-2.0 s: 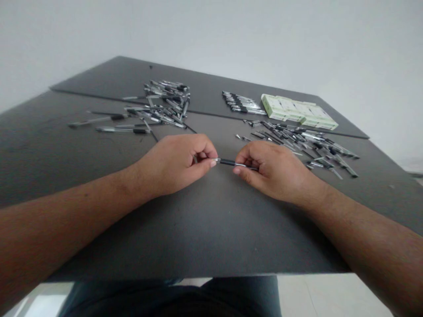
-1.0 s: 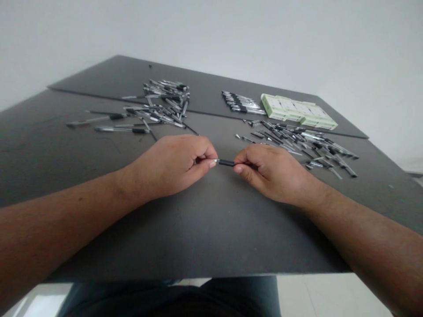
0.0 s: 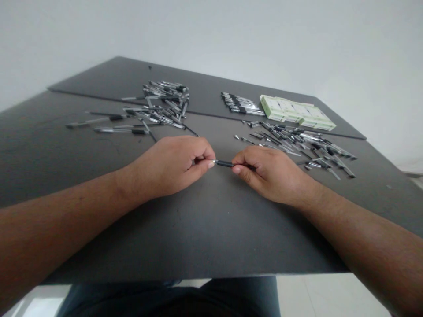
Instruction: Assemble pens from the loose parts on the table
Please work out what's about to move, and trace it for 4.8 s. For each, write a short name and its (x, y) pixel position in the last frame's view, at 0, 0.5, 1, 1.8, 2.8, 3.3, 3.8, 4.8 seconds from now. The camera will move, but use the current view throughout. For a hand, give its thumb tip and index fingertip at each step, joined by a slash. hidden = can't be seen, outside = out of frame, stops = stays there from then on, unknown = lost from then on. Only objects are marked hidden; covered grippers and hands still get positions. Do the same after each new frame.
clear pen with black grip and silver tip: (227, 164) (226, 165) (238, 151) (264, 160) (237, 173) (237, 168) (238, 156) (234, 160)
clear pen cap with black clip: hidden hidden hidden hidden (217, 170) (214, 159) (213, 150) (217, 158)
left hand: (207, 162)/(209, 165) (206, 161)/(207, 165) (204, 159)/(203, 158) (199, 158)/(199, 157) (210, 175)/(211, 174) (206, 159)/(208, 159) (205, 153)/(205, 152) (207, 161)/(206, 165)
right hand: (232, 168)/(232, 171) (232, 170)/(231, 171) (243, 155)/(237, 155) (266, 168)/(274, 168) (234, 172)/(212, 168) (234, 172)/(230, 167) (242, 158)/(235, 158) (241, 162)/(227, 160)

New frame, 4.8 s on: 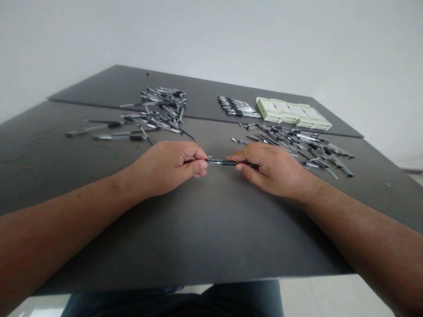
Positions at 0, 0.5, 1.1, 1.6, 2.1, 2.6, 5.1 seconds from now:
clear pen with black grip and silver tip: (231, 163) (230, 167) (230, 168) (234, 161) (259, 115) (248, 117) hidden
clear pen cap with black clip: (213, 161) (214, 166) (214, 167) (215, 160) (248, 117) hidden hidden
left hand: (204, 165)/(203, 169) (204, 170)/(203, 172) (205, 172)/(201, 176) (203, 163)/(198, 169) (205, 164)/(202, 171) (207, 170)/(205, 176) (200, 192)/(204, 191)
right hand: (237, 164)/(224, 163) (237, 169)/(228, 169) (236, 170)/(228, 170) (238, 163)/(231, 163) (256, 119)/(251, 117) (250, 119)/(247, 118) (224, 316)/(209, 273)

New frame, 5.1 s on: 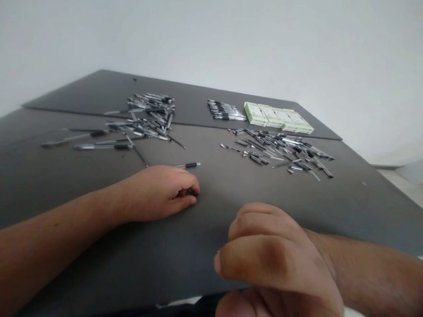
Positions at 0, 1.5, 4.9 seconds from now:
right hand: outside/(195, 284) (217, 230)/(193, 232) (275, 136)/(276, 135)

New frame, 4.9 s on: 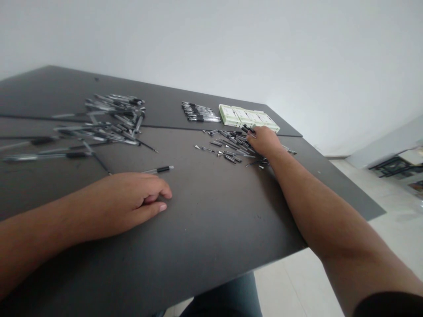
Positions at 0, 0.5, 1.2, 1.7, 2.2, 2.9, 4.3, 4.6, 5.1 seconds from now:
clear pen barrel with black grip: hidden hidden (236, 137) (209, 162) stops
clear pen barrel with black grip: hidden hidden hidden hidden hidden (207, 167) (217, 223) (207, 180) (203, 170)
clear pen barrel with black grip: (251, 131) (251, 135) (243, 137) (218, 155) (238, 146) (211, 169) (225, 224) (214, 187) (213, 173)
left hand: (163, 203)/(165, 202) (163, 205)/(165, 202) (163, 205)/(166, 203) (164, 204)/(165, 203) (164, 205)/(165, 202) (163, 206)/(166, 202) (168, 202)/(172, 194) (164, 196)/(165, 195) (165, 197)/(167, 198)
right hand: (248, 136)/(249, 135) (246, 140)/(249, 142) (234, 145)/(238, 147) (220, 162)/(222, 161) (229, 150)/(232, 156) (214, 170)/(208, 170) (212, 234)/(214, 203) (209, 187)/(211, 182) (207, 174)/(209, 171)

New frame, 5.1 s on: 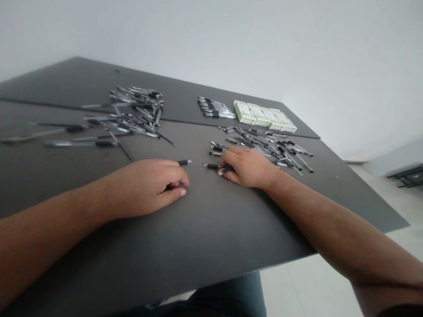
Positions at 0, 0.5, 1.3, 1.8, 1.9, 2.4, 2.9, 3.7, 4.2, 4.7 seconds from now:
clear pen barrel with black grip: (227, 170) (229, 170) (261, 142) (258, 146) (258, 146) (256, 146) (257, 146) (256, 142) (255, 140) hidden
right hand: (221, 171)/(223, 168) (220, 172)/(224, 165) (258, 150)/(254, 150) (255, 150)/(255, 152) (255, 149)/(255, 151) (254, 149)/(254, 150) (255, 149)/(256, 150) (253, 144)/(254, 144) stops

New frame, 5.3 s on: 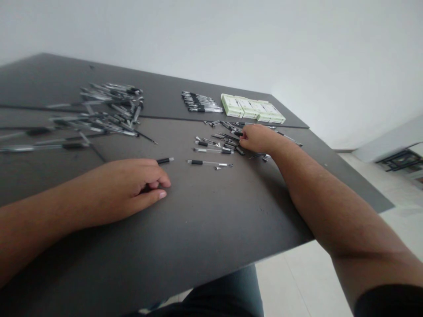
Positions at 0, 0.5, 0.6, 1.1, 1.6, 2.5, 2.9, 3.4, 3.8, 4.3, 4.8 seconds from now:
clear pen barrel with black grip: hidden hidden hidden (213, 179) (213, 179) (215, 150) stops
thin black ink refill: hidden hidden hidden (199, 176) (198, 176) (172, 159) (170, 152) stops
left hand: (163, 192)/(164, 191) (163, 193)/(164, 190) (163, 194)/(165, 190) (162, 189)/(164, 192) (163, 183)/(169, 182) (135, 154)/(132, 163) (130, 151)/(125, 158) (132, 150)/(128, 158) stops
right hand: (242, 139)/(242, 140) (242, 141)/(242, 142) (243, 139)/(242, 140) (220, 175)/(215, 173) (216, 177)/(212, 176) (219, 151)/(211, 151) (220, 154)/(213, 154) stops

